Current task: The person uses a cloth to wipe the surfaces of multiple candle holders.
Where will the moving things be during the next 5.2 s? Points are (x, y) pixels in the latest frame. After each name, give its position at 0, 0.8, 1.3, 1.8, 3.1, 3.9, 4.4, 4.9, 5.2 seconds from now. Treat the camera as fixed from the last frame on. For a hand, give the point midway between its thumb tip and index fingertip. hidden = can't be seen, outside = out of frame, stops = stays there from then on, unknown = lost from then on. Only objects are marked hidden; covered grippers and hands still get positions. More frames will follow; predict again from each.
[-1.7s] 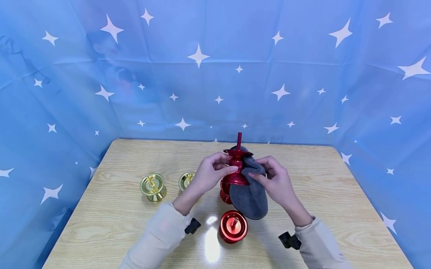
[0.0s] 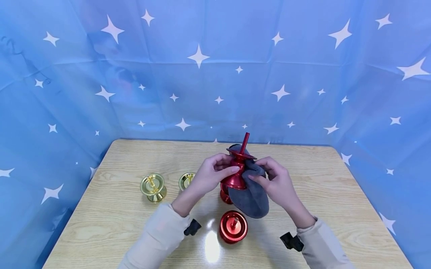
dark gray cloth: (251, 187) (255, 188) (254, 185) (258, 185) (267, 194) stops
red metal candle holder: (238, 164) (239, 165) (236, 166) (239, 166) (229, 162) stops
left hand: (242, 164) (242, 164) (239, 162) (235, 157) (227, 161) (228, 162) (222, 154) (199, 152) (190, 164)
right hand: (256, 171) (257, 172) (257, 173) (259, 171) (275, 183) (274, 185) (275, 185) stops

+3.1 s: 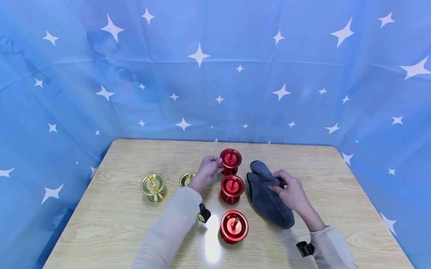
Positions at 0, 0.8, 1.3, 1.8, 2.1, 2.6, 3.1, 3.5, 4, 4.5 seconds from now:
dark gray cloth: (267, 194) (266, 196) (268, 196) (269, 197) (269, 197) (271, 197) (274, 176) (256, 170) (255, 170) (252, 182)
gold metal candle holder: (189, 184) (189, 184) (189, 184) (189, 184) (189, 184) (191, 187) (201, 172) (224, 169) (234, 172) (237, 180)
left hand: (227, 160) (229, 162) (223, 154) (199, 152) (190, 164) (188, 180) (197, 167) (219, 164) (232, 166) (238, 176)
right hand: (276, 183) (275, 185) (276, 185) (278, 185) (279, 186) (281, 185) (286, 167) (269, 161) (255, 171) (249, 179)

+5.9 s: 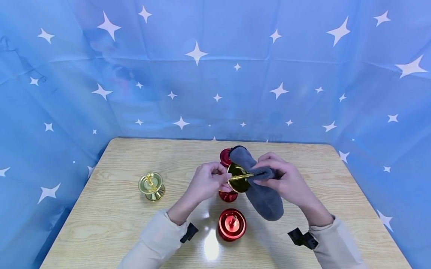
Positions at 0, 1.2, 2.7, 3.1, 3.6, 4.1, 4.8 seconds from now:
dark gray cloth: (259, 188) (249, 189) (246, 186) (247, 178) (248, 190) (252, 192) (253, 188)
gold metal candle holder: (234, 179) (231, 189) (229, 176) (235, 187) (231, 180) (233, 184) (235, 188)
right hand: (259, 175) (247, 188) (250, 181) stops

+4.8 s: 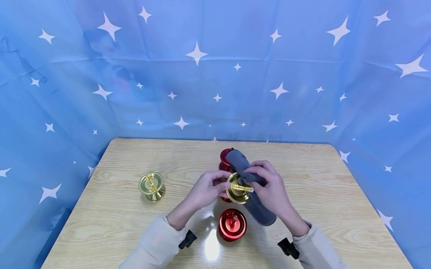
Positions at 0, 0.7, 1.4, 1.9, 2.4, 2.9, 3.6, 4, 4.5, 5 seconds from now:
dark gray cloth: (253, 188) (247, 193) (250, 185) (251, 194) (256, 193) (253, 193) (250, 193) (249, 192) (249, 191) (248, 196)
gold metal candle holder: (236, 188) (228, 178) (234, 190) (230, 188) (224, 166) (235, 170) (234, 169) (234, 167) (234, 168) (232, 172)
left hand: (237, 181) (230, 172) (237, 184) (231, 180) (220, 161) (230, 162) (232, 165) (237, 165) (238, 168) (237, 173)
right hand: (252, 179) (250, 180) (250, 180) (251, 183) (259, 180) (256, 174) (256, 170) (256, 169) (252, 172) (248, 175)

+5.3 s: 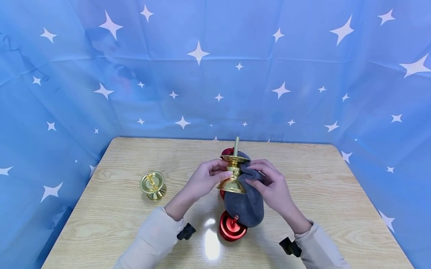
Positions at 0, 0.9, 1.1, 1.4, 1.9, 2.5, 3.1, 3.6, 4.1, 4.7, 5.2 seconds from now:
dark gray cloth: (248, 194) (249, 193) (249, 196) (250, 196) (250, 194) (250, 193) (257, 186) (252, 193) (261, 185) (281, 188) (279, 190)
gold metal candle holder: (234, 170) (236, 170) (235, 171) (234, 171) (235, 170) (233, 174) (223, 174) (226, 175) (208, 173) (188, 185) (188, 185)
left hand: (237, 170) (239, 169) (241, 170) (240, 171) (242, 169) (238, 167) (226, 167) (232, 169) (216, 169) (194, 181) (189, 180)
right hand: (252, 176) (254, 175) (253, 176) (251, 177) (253, 175) (253, 177) (264, 171) (252, 178) (270, 169) (290, 169) (288, 172)

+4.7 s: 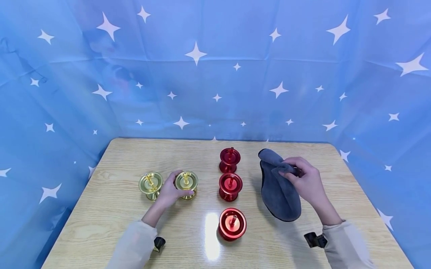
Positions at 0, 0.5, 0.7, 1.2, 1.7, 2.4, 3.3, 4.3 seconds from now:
dark gray cloth: (279, 187) (278, 189) (277, 190) (278, 193) (278, 194) (280, 189) (249, 186) (246, 188)
gold metal candle holder: (152, 186) (152, 186) (152, 186) (152, 186) (152, 186) (153, 181) (220, 180) (224, 189)
left hand: (193, 181) (187, 180) (178, 174) (148, 175) (154, 185) (155, 177) (226, 176) (237, 184)
right hand: (288, 168) (286, 172) (286, 172) (285, 175) (285, 176) (289, 171) (257, 172) (239, 186)

